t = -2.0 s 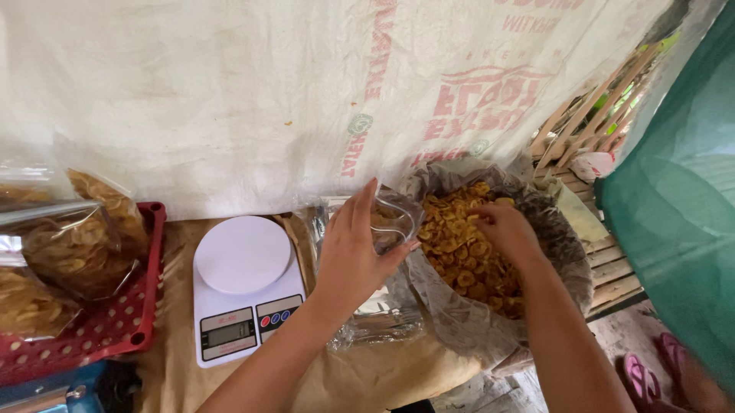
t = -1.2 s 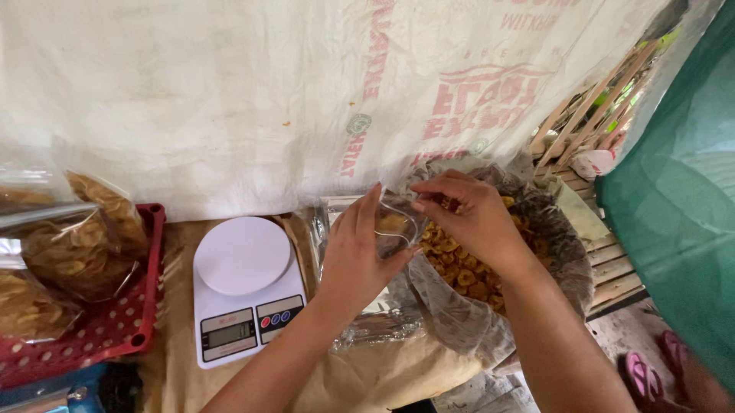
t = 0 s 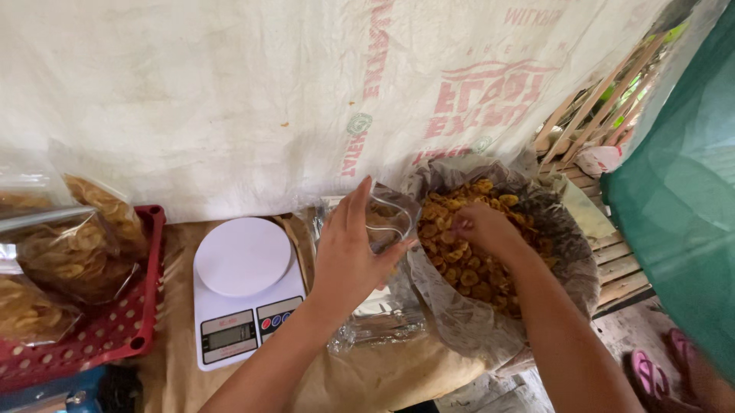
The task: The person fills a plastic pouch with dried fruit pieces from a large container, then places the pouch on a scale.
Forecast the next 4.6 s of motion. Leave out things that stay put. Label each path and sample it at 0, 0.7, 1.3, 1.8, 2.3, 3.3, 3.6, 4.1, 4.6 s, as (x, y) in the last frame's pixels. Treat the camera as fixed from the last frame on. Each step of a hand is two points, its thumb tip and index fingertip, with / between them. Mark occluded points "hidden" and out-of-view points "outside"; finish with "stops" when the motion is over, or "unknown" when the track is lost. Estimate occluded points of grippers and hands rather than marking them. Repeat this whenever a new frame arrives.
clear and silver zip pouch: (386, 226) (388, 227) (391, 230) (384, 226) (386, 230) (371, 221) (376, 223) (383, 227) (382, 223)
left hand: (410, 245)/(365, 179) (413, 247)/(367, 180) (415, 251)/(374, 184) (411, 246)/(362, 176) (413, 250)/(366, 182) (398, 233)/(343, 168) (403, 240)/(352, 174) (409, 245)/(360, 179) (407, 240)/(361, 176)
right hand: (454, 233)/(455, 226) (442, 215)/(445, 208) (442, 197)/(442, 185) (442, 227)/(448, 216) (457, 201)/(456, 200) (433, 234)/(427, 220) (447, 219)/(449, 213) (437, 199)/(434, 189) (447, 280)/(432, 250)

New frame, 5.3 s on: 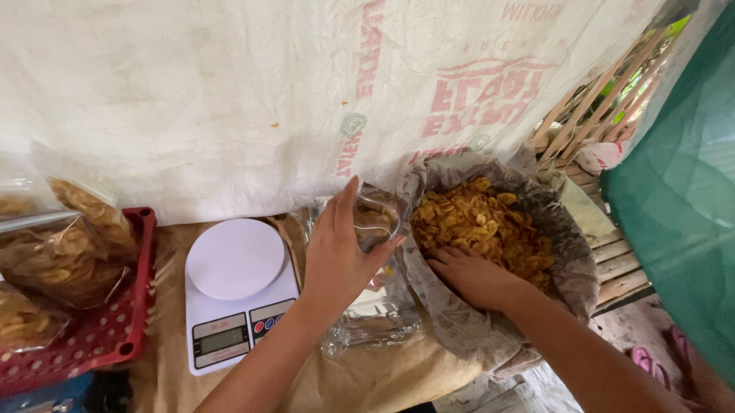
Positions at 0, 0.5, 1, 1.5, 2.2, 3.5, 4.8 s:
right hand: (450, 282)/(426, 257) (480, 261)/(449, 248) (497, 221)/(490, 210) (477, 241)/(478, 226) (475, 221)/(472, 215) (491, 213)/(494, 192) (478, 251)/(480, 245)

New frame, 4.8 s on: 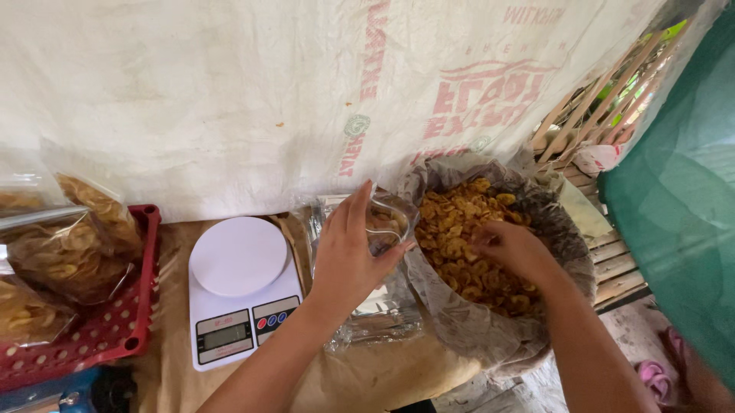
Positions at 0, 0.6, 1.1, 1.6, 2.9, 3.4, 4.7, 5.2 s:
clear and silver zip pouch: (385, 227) (378, 224) (378, 224) (377, 221) (373, 221) (375, 207) (399, 155) (351, 218)
left hand: (408, 246)/(367, 183) (406, 243)/(359, 177) (405, 242)/(357, 174) (402, 241)/(354, 174) (406, 240)/(352, 165) (376, 217)/(307, 161) (356, 215)/(379, 202) (370, 230)/(364, 197)
right hand: (479, 249)/(480, 243) (502, 203)/(492, 200) (510, 203)/(502, 205) (502, 206)/(494, 198) (395, 183)/(374, 152) (409, 185)/(404, 176) (424, 114)/(421, 92) (363, 199)/(352, 191)

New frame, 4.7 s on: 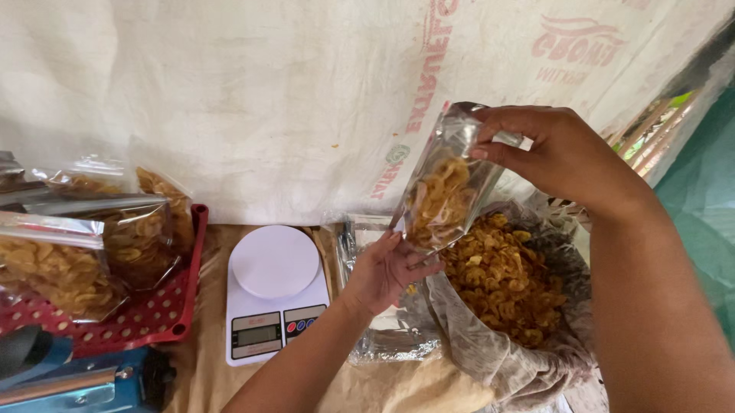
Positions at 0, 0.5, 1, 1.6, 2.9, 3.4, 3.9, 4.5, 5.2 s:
clear and silver zip pouch: (446, 184) (400, 234) (396, 222) (408, 233) (406, 230) (413, 234) (418, 237) (407, 228) (404, 224)
dried banana chip: hidden hidden hidden hidden (495, 237) (502, 215) (436, 215) hidden hidden
left hand: (396, 233)/(416, 224) (413, 246)/(407, 218) (404, 240)/(390, 217) (414, 253)/(404, 226) (415, 250)/(404, 217) (419, 259)/(391, 216) (425, 262)/(410, 232) (413, 250)/(398, 221) (413, 246)/(397, 215)
right hand: (480, 151)/(477, 134) (417, 217)/(409, 209) (498, 269)/(488, 261) (496, 228)/(498, 222) (498, 237)/(502, 236) (513, 213)/(515, 215) (458, 204)/(459, 195) (481, 271)/(482, 265) (522, 240)/(516, 243)

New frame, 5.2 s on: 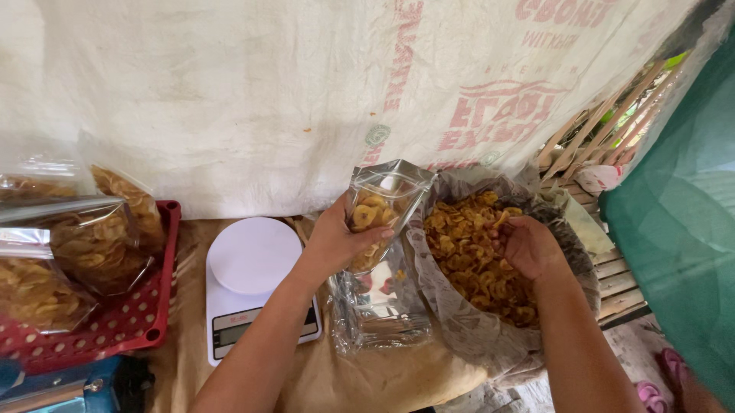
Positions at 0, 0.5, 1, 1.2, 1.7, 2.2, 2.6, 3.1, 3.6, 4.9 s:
clear and silver zip pouch: (382, 210) (382, 210) (380, 210) (379, 210) (391, 216) (403, 228) (388, 215) (387, 214) (392, 221) (386, 215)
dried banana chip: hidden hidden hidden hidden (465, 244) (436, 187) hidden hidden hidden hidden
left hand: (392, 233)/(375, 200) (391, 232)/(375, 201) (390, 231)/(373, 202) (389, 231)/(375, 200) (398, 238)/(382, 202) (407, 253)/(390, 215) (392, 238)/(378, 203) (395, 236)/(379, 202) (400, 243)/(385, 206) (394, 235)/(379, 204)
right hand: (511, 217)/(504, 221) (510, 227)/(504, 224) (513, 214)/(511, 208) (489, 226)/(491, 219) (466, 241)/(470, 235) (446, 188)/(449, 180) (463, 205)/(462, 195) (475, 270)/(468, 261) (490, 227)/(488, 222) (501, 261)/(498, 251)

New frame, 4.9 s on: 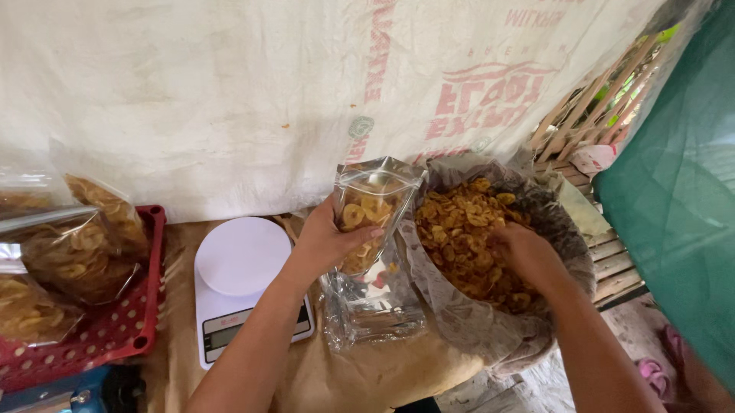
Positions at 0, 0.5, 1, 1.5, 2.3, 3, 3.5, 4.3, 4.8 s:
clear and silver zip pouch: (371, 212) (374, 215) (378, 216) (387, 227) (372, 214) (368, 211) (384, 219) (376, 214) (374, 214)
left hand: (379, 232)/(364, 201) (382, 235)/(366, 200) (384, 236)/(369, 202) (394, 252)/(379, 216) (378, 237)/(364, 208) (378, 232)/(362, 198) (390, 245)/(380, 211) (382, 237)/(368, 201) (381, 234)/(368, 202)
right hand: (493, 253)/(490, 243) (489, 258)/(489, 241) (477, 257)/(474, 249) (480, 186)/(479, 178) (444, 166)/(442, 156) (484, 246)/(470, 229) (447, 175)/(448, 164) (488, 294)/(472, 271) (497, 229)/(496, 219)

